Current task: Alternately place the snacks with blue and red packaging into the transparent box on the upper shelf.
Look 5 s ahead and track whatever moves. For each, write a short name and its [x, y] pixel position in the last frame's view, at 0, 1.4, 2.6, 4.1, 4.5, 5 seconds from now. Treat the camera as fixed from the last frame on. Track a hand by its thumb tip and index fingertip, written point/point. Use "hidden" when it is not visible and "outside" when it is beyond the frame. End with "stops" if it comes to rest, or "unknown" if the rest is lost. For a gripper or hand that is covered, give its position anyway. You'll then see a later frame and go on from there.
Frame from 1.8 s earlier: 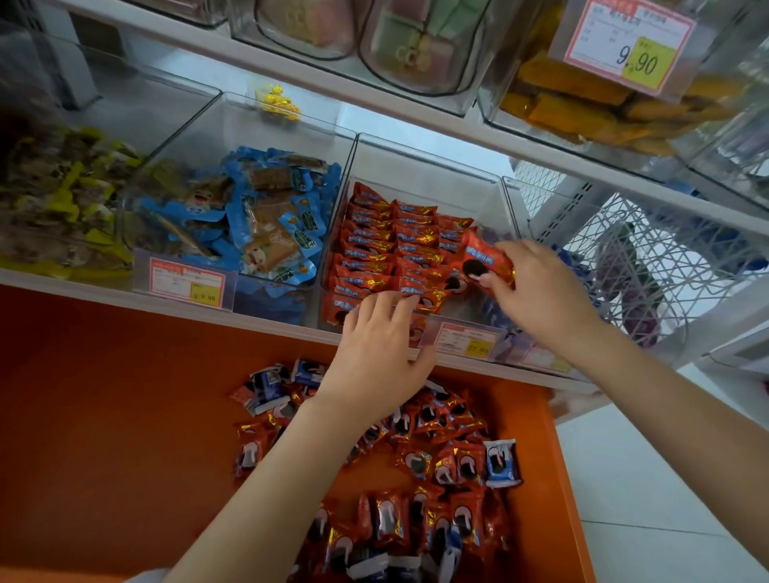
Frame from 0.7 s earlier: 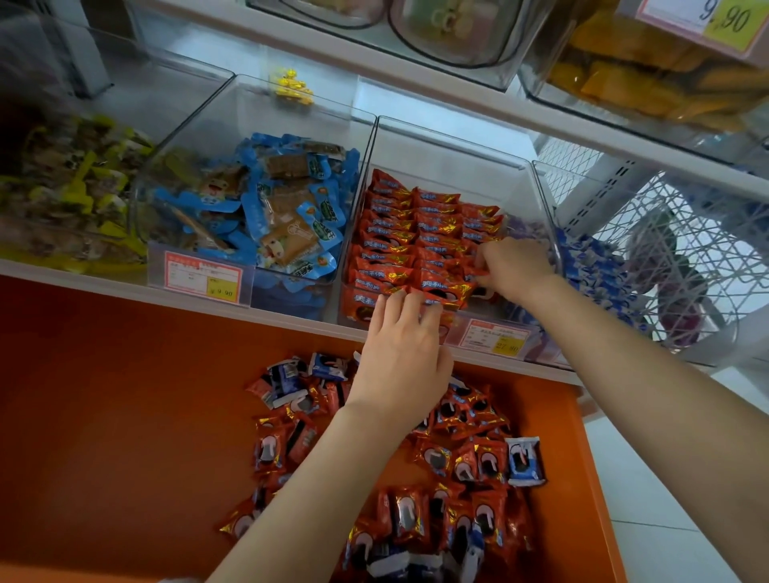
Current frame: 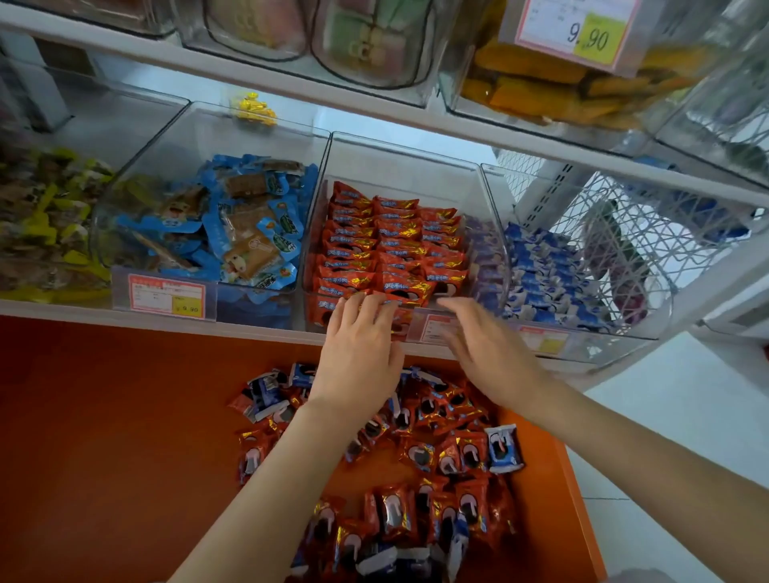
red Oreo snack packet: [393, 511] [391, 507] [444, 417] [441, 283] [440, 292] [436, 293]
red Oreo snack packet: [322, 523] [323, 518] [373, 426] [365, 264] [360, 262] [370, 263]
left hand: [399, 329]/[398, 286] [330, 529]/[339, 493] [366, 434]/[356, 409] [392, 271]/[357, 255] [391, 270]/[357, 252] [397, 272]/[364, 250]
right hand: [440, 332]/[440, 301] [392, 506]/[389, 473] [433, 425]/[440, 404] [455, 280]/[448, 270] [452, 291]/[457, 281] [443, 291]/[440, 277]

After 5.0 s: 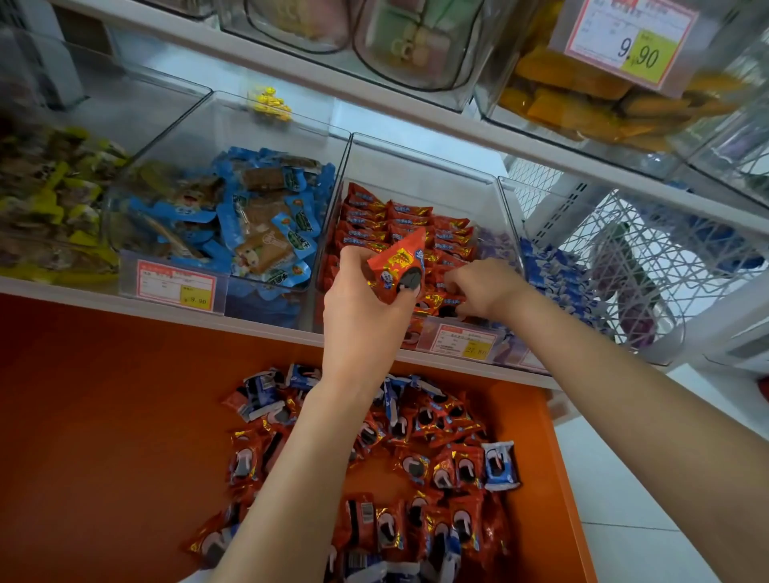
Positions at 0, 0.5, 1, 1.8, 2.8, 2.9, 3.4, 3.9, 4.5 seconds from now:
red Oreo snack packet: [400, 267] [420, 301] [446, 286] [450, 306] [461, 310] stops
left hand: [418, 278]/[385, 253] [419, 288]/[402, 259] [442, 305]/[424, 274] [427, 329]/[413, 290] [425, 330]/[418, 290] [419, 334]/[419, 291] [371, 411]/[389, 362] [271, 465]/[282, 434] [292, 443]/[273, 427]
right hand: [454, 301]/[452, 287] [449, 262]/[439, 250] [441, 301]/[450, 276] [460, 317]/[450, 295] [441, 328]/[442, 306] [443, 331]/[447, 298] [454, 418]/[438, 392] [386, 435]/[375, 401] [363, 439]/[370, 405]

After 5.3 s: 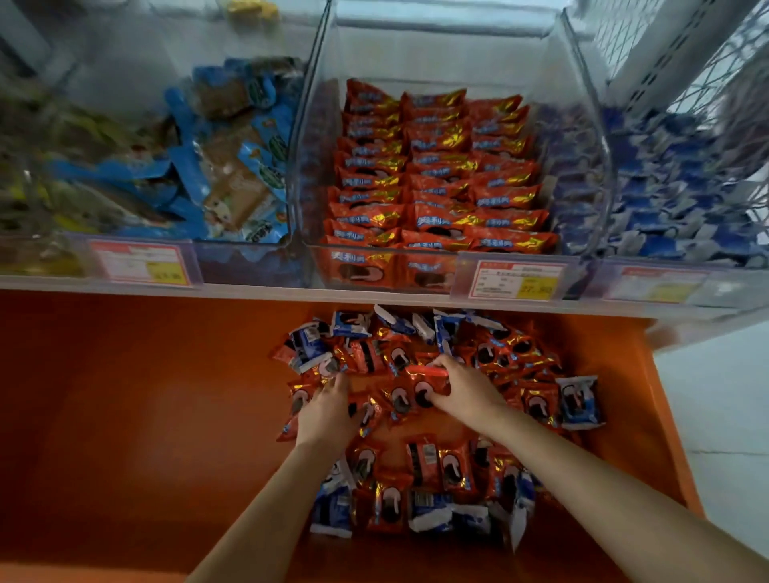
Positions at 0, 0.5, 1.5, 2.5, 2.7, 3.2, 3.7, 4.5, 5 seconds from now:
red Oreo snack packet: [427, 382] [466, 347] [576, 326] [526, 300] [530, 309] [525, 352] [518, 212] [489, 234] [501, 239]
red Oreo snack packet: [348, 406] [412, 374] [459, 329] [435, 290] [433, 295] [455, 302] [429, 311] stops
left hand: [366, 398]/[348, 374] [425, 369]/[404, 361] [474, 311]/[428, 282] [460, 274]/[421, 254] [486, 293]/[442, 259] [487, 304]/[470, 255] [450, 312]/[430, 265] [443, 308]/[427, 261] [440, 304]/[427, 257]
right hand: [421, 390]/[429, 365] [450, 364]/[467, 343] [580, 306]/[552, 286] [514, 299]/[533, 252] [510, 309]/[500, 266] [504, 357]/[493, 297] [516, 216]/[511, 175] [499, 248]/[485, 227] [469, 203]/[477, 230]

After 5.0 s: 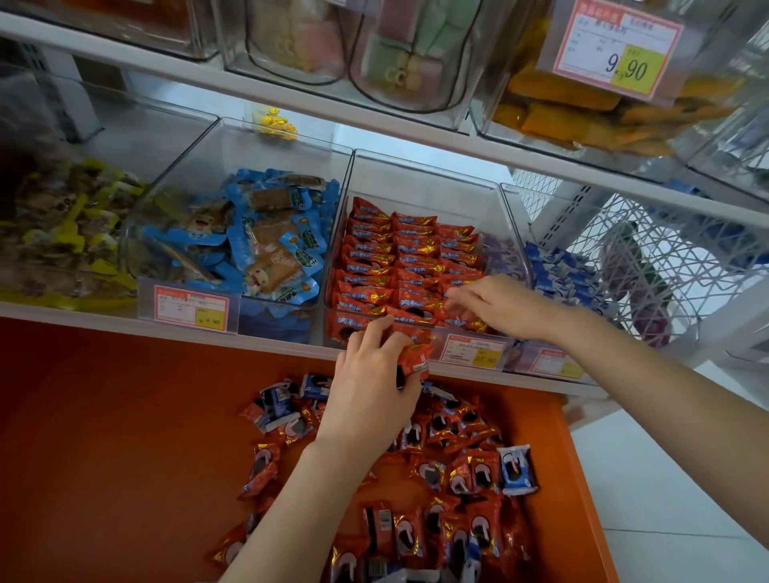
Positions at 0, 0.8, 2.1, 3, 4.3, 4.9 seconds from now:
red Oreo snack packet: [413, 362] [406, 325] [412, 247] [370, 198] [380, 202] [380, 202]
left hand: [423, 361]/[415, 327] [414, 317]/[390, 295] [355, 268]/[349, 257] [340, 283]/[341, 268] [318, 414]/[342, 351] [356, 437]/[362, 400]
right hand: [443, 294]/[445, 313] [421, 323]/[412, 306] [415, 236]/[413, 242] [380, 198]/[379, 183] [416, 371]/[410, 328] [425, 432]/[426, 402]

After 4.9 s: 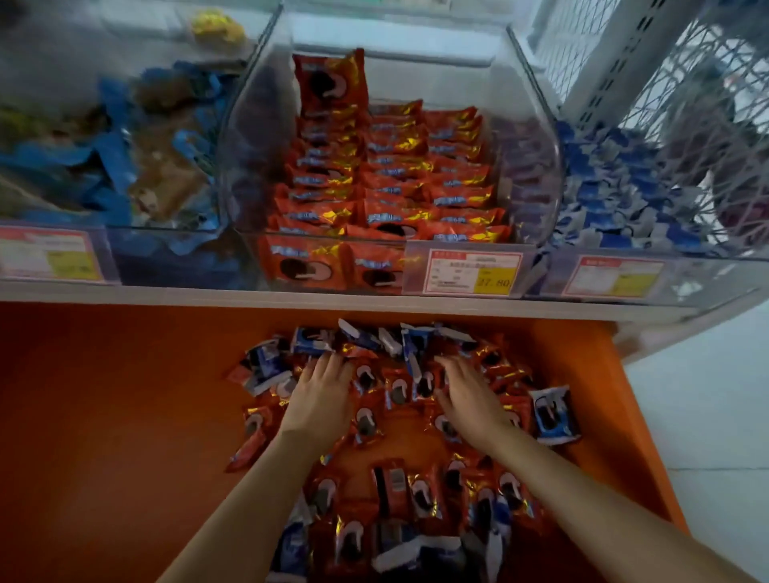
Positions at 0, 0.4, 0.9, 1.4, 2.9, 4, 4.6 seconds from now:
blue Oreo snack packet: [413, 358] [413, 358] [416, 356] [414, 362] [497, 417] outside [680, 378]
blue Oreo snack packet: [359, 337] [359, 337] [359, 337] [365, 345] [427, 397] [608, 474] [510, 370]
left hand: [348, 396]/[353, 353] [356, 369]/[362, 324] [359, 361]/[368, 322] [368, 364]/[358, 331] [435, 414]/[426, 375] [617, 490]/[662, 416] [545, 399]/[489, 325]
right hand: [435, 383]/[434, 348] [405, 370]/[426, 351] [415, 367]/[428, 361] [415, 374]/[427, 368] [482, 423]/[482, 393] [661, 431]/[638, 378] [632, 369]/[611, 328]

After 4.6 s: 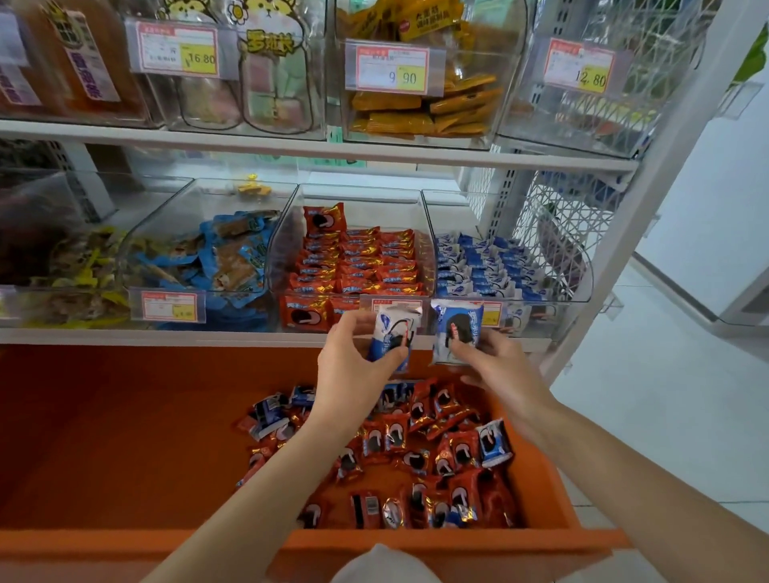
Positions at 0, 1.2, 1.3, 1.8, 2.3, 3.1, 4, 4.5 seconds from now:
blue Oreo snack packet: [455, 331] [447, 222] [447, 218] [448, 220] [440, 223] hidden [441, 221] [441, 221]
blue Oreo snack packet: [393, 335] [391, 248] [388, 246] [390, 247] [391, 242] [451, 225] [450, 229] [445, 229]
left hand: [406, 345]/[381, 314] [391, 256]/[385, 235] [388, 255]/[382, 237] [390, 254]/[385, 234] [394, 246]/[383, 229] [436, 235]/[438, 198] [444, 253]/[445, 251] [445, 253]/[443, 252]
right hand: [450, 337]/[450, 326] [453, 221]/[460, 222] [449, 219]/[455, 218] [449, 218]/[465, 207] [434, 241]/[443, 221] [448, 237]/[458, 235] [446, 229]/[454, 225] [443, 231]/[448, 221]

